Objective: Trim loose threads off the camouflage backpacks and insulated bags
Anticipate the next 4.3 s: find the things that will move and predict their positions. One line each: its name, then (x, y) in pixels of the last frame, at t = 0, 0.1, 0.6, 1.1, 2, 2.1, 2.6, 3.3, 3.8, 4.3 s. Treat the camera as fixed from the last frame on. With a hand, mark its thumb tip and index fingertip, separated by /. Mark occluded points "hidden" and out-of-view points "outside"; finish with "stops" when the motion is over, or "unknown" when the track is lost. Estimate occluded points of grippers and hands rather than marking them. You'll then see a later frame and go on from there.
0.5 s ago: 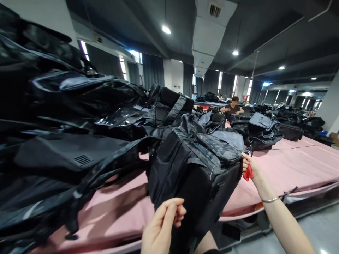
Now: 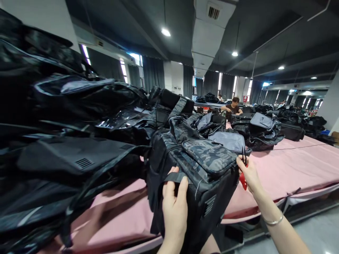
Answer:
camouflage backpack: (191, 176) (193, 176) (189, 175) (190, 177) (190, 178) (190, 179) (189, 177) (195, 168) (189, 175) (194, 169)
red-handled thread snips: (245, 171) (244, 172) (239, 190) (238, 194) (234, 195) (234, 195) (240, 195) (234, 158) outside outside
left hand: (184, 179)/(177, 169) (190, 179)/(183, 169) (210, 195)/(200, 183) (210, 198)/(200, 185) (212, 202)/(201, 189) (211, 203)/(201, 190) (206, 200)/(198, 188) outside outside outside

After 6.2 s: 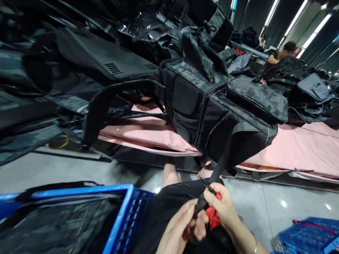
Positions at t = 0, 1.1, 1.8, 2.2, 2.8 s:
red-handled thread snips: (213, 196) (212, 204) (217, 204) (218, 206) (269, 180)
left hand: (197, 208)/(202, 206) (190, 206)/(189, 207) (193, 203)/(188, 217) (196, 203)/(192, 215) (209, 173)/(209, 176)
right hand: (203, 194)/(207, 201) (209, 209)/(209, 202) (216, 211)/(213, 205) (216, 213)/(213, 205) (273, 175)/(268, 165)

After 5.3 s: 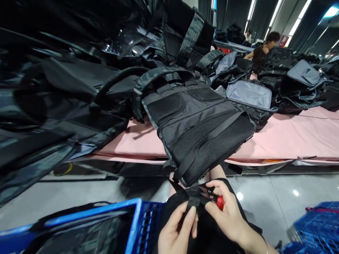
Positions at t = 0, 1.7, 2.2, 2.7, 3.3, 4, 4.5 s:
red-handled thread snips: (213, 197) (223, 208) (225, 196) (221, 204) (225, 207) (225, 210) (228, 206)
right hand: (206, 203)/(205, 195) (210, 203)/(215, 208) (223, 200)/(219, 191) (224, 210)/(219, 200) (226, 212)/(223, 207) (228, 215)/(224, 210) (229, 211)/(225, 203)

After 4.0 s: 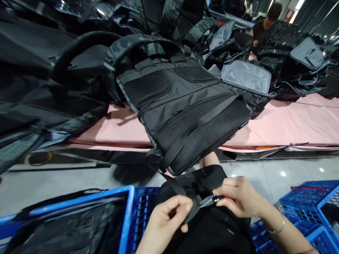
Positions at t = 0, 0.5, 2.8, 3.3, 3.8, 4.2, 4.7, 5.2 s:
camouflage backpack: (181, 109) (180, 109) (203, 126) (207, 124) (204, 120) (201, 124) (198, 126) (202, 121)
red-handled thread snips: (215, 199) (218, 196) hidden hidden hidden (237, 169) (181, 173) (176, 173)
left hand: (193, 205)/(192, 213) (189, 199)/(189, 210) (159, 162)/(165, 160) (127, 132)/(135, 133) (111, 140)/(106, 141) (132, 171)/(125, 169) (148, 182)/(148, 171) (159, 184)/(156, 170)

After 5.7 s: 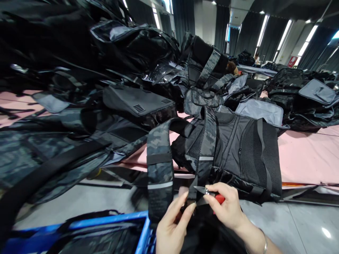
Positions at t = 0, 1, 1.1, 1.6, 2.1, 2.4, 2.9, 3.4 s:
red-handled thread snips: (211, 194) (211, 203) (210, 203) (214, 197) (213, 199) (217, 196) (210, 199) (217, 202)
left hand: (190, 206)/(188, 193) (193, 209)/(190, 197) (193, 210)/(191, 198) (193, 209)/(190, 198) (192, 210)/(187, 197) (187, 202)/(176, 192) (188, 209)/(191, 205) (161, 201)/(162, 197)
right hand: (207, 198)/(205, 194) (204, 210)/(205, 199) (204, 209)/(205, 199) (209, 201)/(207, 198) (209, 202)/(208, 198) (212, 198)/(212, 193) (204, 202)/(204, 197) (211, 205)/(212, 201)

